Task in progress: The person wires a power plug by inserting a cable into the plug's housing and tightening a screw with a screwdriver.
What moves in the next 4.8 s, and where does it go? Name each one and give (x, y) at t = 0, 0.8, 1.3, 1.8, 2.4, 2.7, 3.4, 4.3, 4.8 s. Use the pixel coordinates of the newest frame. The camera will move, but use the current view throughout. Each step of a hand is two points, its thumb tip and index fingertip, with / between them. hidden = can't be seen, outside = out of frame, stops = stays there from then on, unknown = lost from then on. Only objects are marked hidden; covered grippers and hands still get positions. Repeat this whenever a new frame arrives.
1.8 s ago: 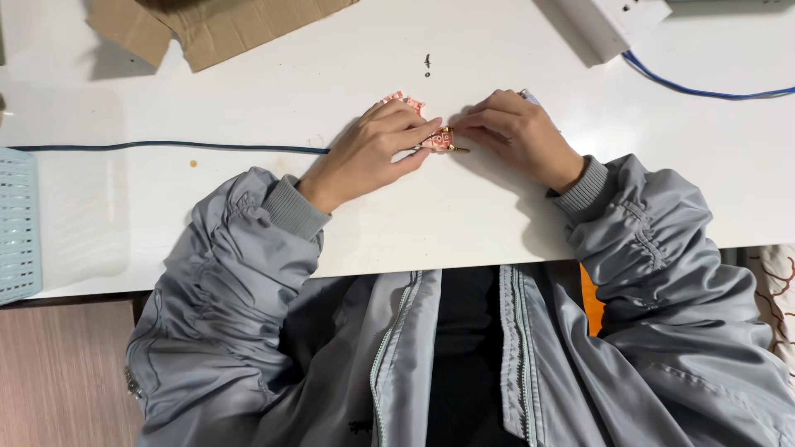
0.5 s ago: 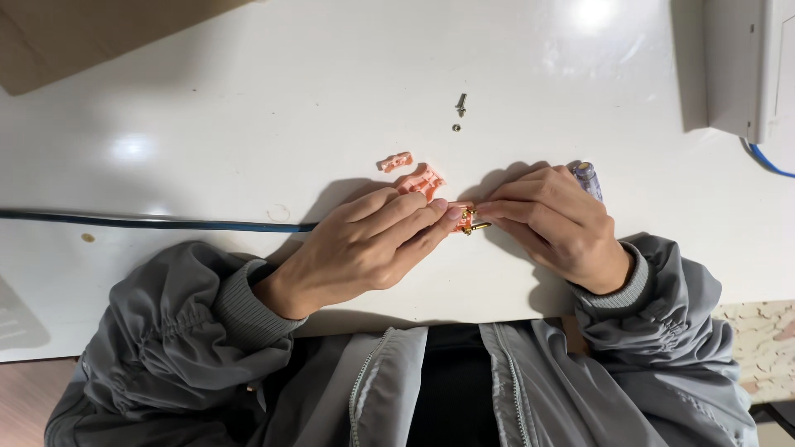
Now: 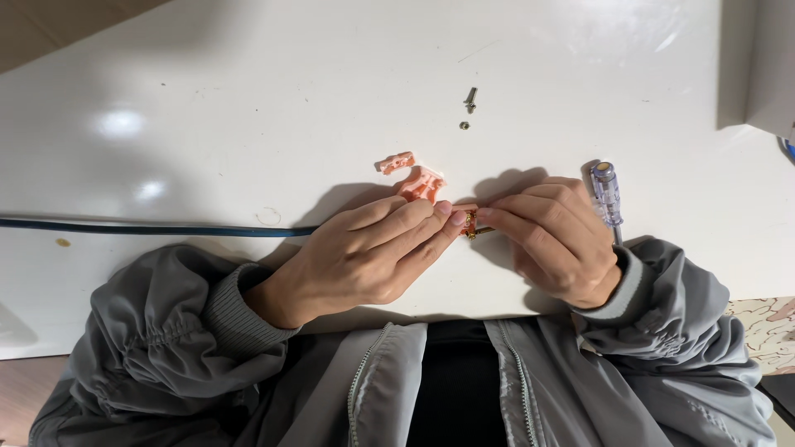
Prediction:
pink plug base with brass pins: (466, 220) (468, 215) (465, 233) (463, 231) (468, 255) (466, 257) (467, 245) (464, 255) (463, 247)
dark blue cable: (186, 230) (200, 212) (160, 251) (145, 260) (116, 319) (121, 309) (151, 281) (91, 314) (85, 306)
left hand: (442, 226)/(459, 215) (421, 230)/(456, 213) (429, 223)/(462, 220) (426, 224)/(468, 230) (456, 268)/(461, 270) (456, 265)/(459, 272) (448, 250)/(447, 263) (447, 270)/(447, 267) (435, 255)/(427, 263)
right hand: (505, 221)/(488, 210) (517, 239)/(507, 229) (485, 255)/(500, 230) (493, 250)/(485, 242) (495, 256)/(491, 253) (498, 270)/(483, 257) (498, 256)/(488, 249) (473, 248)/(479, 231) (470, 243)/(484, 222)

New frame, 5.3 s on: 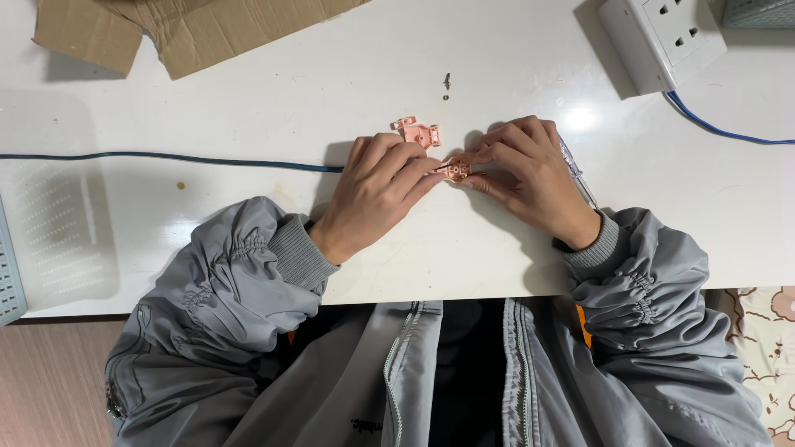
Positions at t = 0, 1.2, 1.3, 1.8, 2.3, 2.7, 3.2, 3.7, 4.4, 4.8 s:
pink plug base with brass pins: (455, 170) (461, 169) (488, 172) (473, 168) (470, 162) (458, 163) (454, 165) (455, 166) (455, 161) (449, 167)
small pink clamp piece: (404, 123) (460, 153) (483, 169) (475, 157) (472, 159) (469, 162) (463, 165) (464, 166) (465, 160) (453, 167)
dark blue cable: (199, 159) (207, 166) (219, 164) (209, 166) (214, 157) (213, 156) (210, 156) (204, 154) (198, 153) (221, 157)
left hand: (440, 170)/(437, 166) (448, 156)/(452, 148) (478, 167)/(482, 163) (464, 163)/(467, 153) (467, 169)/(465, 163) (461, 178)/(456, 153) (450, 165)/(445, 150) (451, 165)/(447, 158) (453, 168)/(450, 151) (463, 181)/(467, 136)
right hand: (462, 181)/(470, 159) (493, 160)/(481, 140) (501, 165)/(475, 147) (488, 170)/(487, 140) (471, 174)/(480, 146) (475, 163)/(476, 144) (468, 171)/(463, 151) (465, 172)/(467, 154) (466, 169)/(472, 156) (472, 169)/(462, 151)

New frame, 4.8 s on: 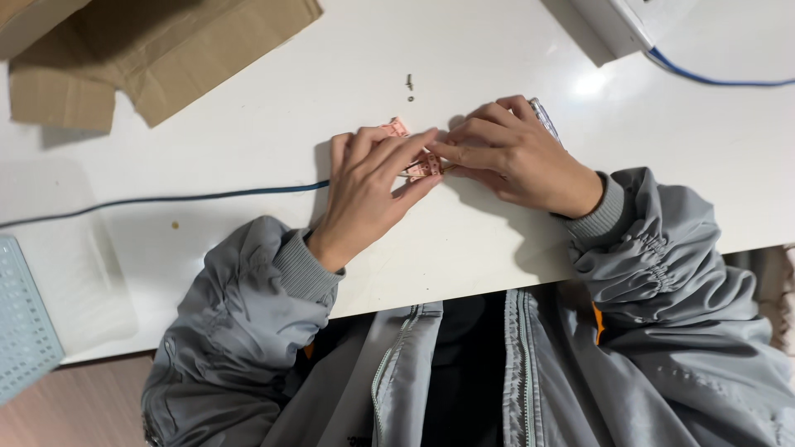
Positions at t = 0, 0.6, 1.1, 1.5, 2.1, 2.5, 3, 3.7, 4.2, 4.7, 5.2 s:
small metal screw: (410, 86) (410, 86) (410, 86) (410, 86) (410, 86) (412, 86) (446, 151) hidden hidden hidden hidden
clear-handled screwdriver: (547, 123) (547, 123) (547, 123) (547, 123) (547, 123) (547, 123) (547, 123) (547, 123) (547, 123) (548, 133) (460, 73)
dark blue cable: (193, 197) (269, 150) (209, 178) (189, 193) (182, 201) (187, 206) (188, 203) stops
left hand: (442, 179)/(436, 133) (437, 167)/(430, 163) (440, 169)/(433, 161) (439, 168)/(435, 152) (440, 176)/(433, 161) (440, 174)/(431, 162) (436, 179)/(423, 165) (427, 176)/(414, 174) (431, 174)/(416, 175) (435, 173)/(422, 166) (428, 166)/(406, 149)
right hand: (451, 164)/(437, 149) (469, 145)/(454, 143) (440, 93)/(454, 89) (416, 100)/(414, 94) (441, 85)/(429, 80) (420, 88)/(425, 84) (453, 147)/(456, 145) (439, 170)/(444, 164) (439, 170)/(449, 155) (529, 108)/(544, 103) (479, 59)/(466, 17)

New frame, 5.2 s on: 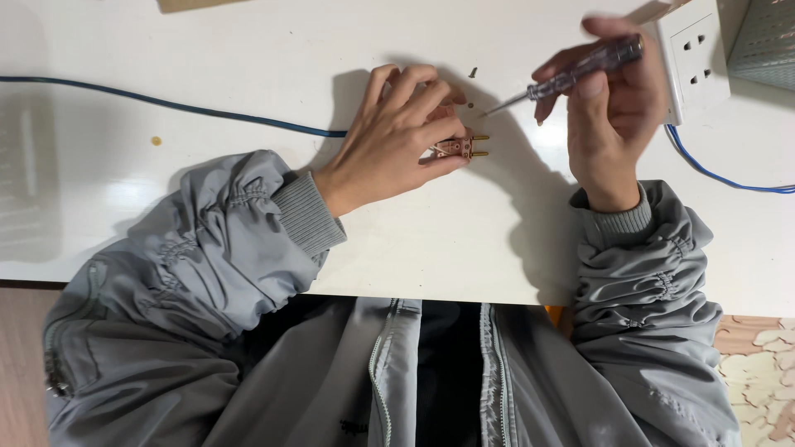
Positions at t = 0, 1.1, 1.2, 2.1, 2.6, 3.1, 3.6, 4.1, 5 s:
clear-handled screwdriver: (569, 77) (540, 136) (539, 137) (500, 147) (478, 148) (480, 152) (510, 158) (508, 153) (533, 45)
dark blue cable: (193, 109) (187, 109) (187, 110) (205, 107) (211, 106) (207, 104) (205, 108) (200, 107) (205, 102)
left hand: (466, 160)/(452, 135) (469, 162)/(460, 124) (469, 161)/(460, 125) (474, 153)/(457, 137) (474, 154)/(445, 141) (483, 157)/(456, 141) (480, 161)/(473, 135) (475, 160)/(456, 138) (448, 115)/(449, 106)
right hand: (594, 70)/(589, 26) (518, 145)/(553, 118) (519, 144)/(558, 120) (526, 152)/(498, 148) (507, 169)/(487, 158) (511, 170)/(494, 158) (537, 177)/(511, 155) (528, 186)/(510, 138) (554, 96)/(556, 76)

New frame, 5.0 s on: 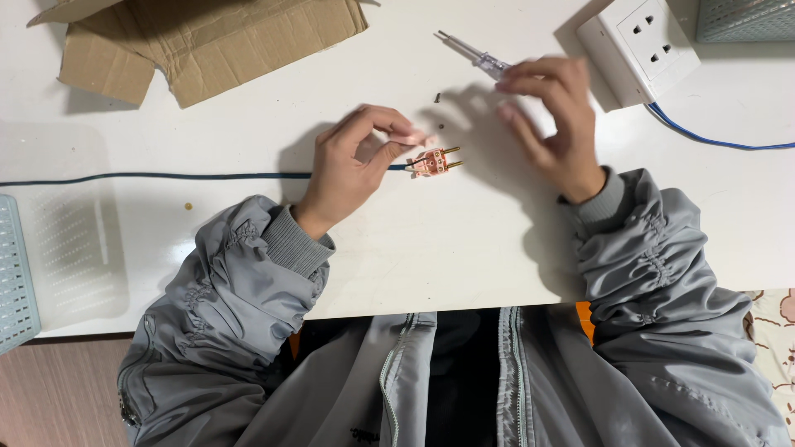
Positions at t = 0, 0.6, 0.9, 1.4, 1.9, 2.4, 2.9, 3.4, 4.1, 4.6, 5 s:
pink plug cover: (411, 138) (435, 150) (437, 153) (433, 148) (428, 146) (433, 146) (429, 145) (431, 150) (430, 155) stops
small metal screw: (437, 97) (437, 97) (437, 97) (437, 97) (437, 97) (437, 97) (437, 97) (437, 97) (446, 94) (433, 154) (432, 155)
dark blue cable: (205, 175) (201, 180) (203, 180) (202, 170) (190, 169) (193, 169) (192, 172) (191, 170) (196, 170) stops
left hand: (410, 143)/(406, 136) (437, 176)/(411, 143) (421, 181)/(416, 141) (417, 154)/(404, 149) (411, 149)/(402, 149) (405, 145)/(399, 147) (406, 145)/(399, 147) (426, 161)/(425, 136) (425, 162)/(423, 150) stops
right hand: (503, 107)/(500, 89) (455, 164)/(439, 153) (455, 155)/(446, 143) (442, 170)/(427, 166) (436, 158)/(417, 140) (438, 155)/(426, 128) (429, 156)/(418, 133) (458, 134)/(456, 111) (454, 94)/(452, 91) (437, 158)/(440, 152) (426, 158)/(433, 151)

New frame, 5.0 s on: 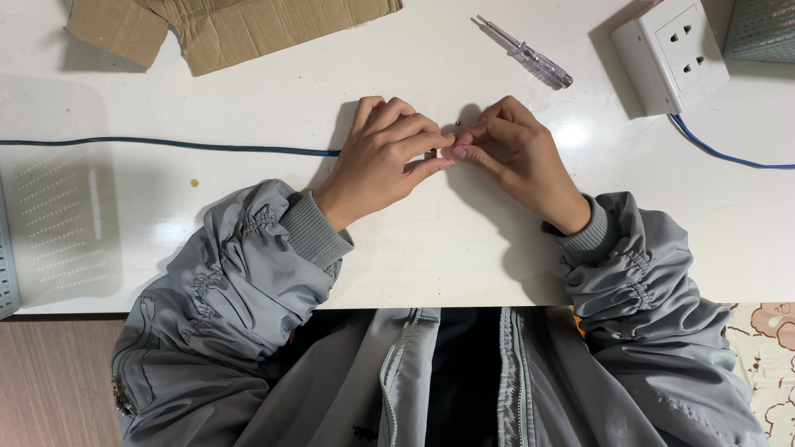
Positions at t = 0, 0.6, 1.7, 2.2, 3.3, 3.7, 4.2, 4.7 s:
pink plug base with brass pins: (447, 154) (450, 156) (430, 84) (453, 122) (459, 136) (459, 139) (455, 142) (447, 116)
pink plug cover: (450, 153) (453, 154) (435, 88) (456, 124) (462, 137) (462, 141) (457, 143) (450, 119)
dark blue cable: (217, 148) (214, 148) (210, 154) (210, 174) stops
left hand: (447, 157)/(445, 148) (448, 156)/(446, 147) (421, 105)/(417, 89) (445, 129)/(452, 129) (445, 139)/(449, 138) (453, 144)/(457, 144) (449, 138)/(455, 143) (437, 120)/(437, 121)
right hand: (451, 153)/(457, 145) (466, 136)/(469, 133) (459, 119)/(461, 116) (464, 132)/(466, 127) (464, 142)/(468, 99) (465, 145)/(476, 100) (469, 143)/(461, 103) (472, 130)/(472, 124)

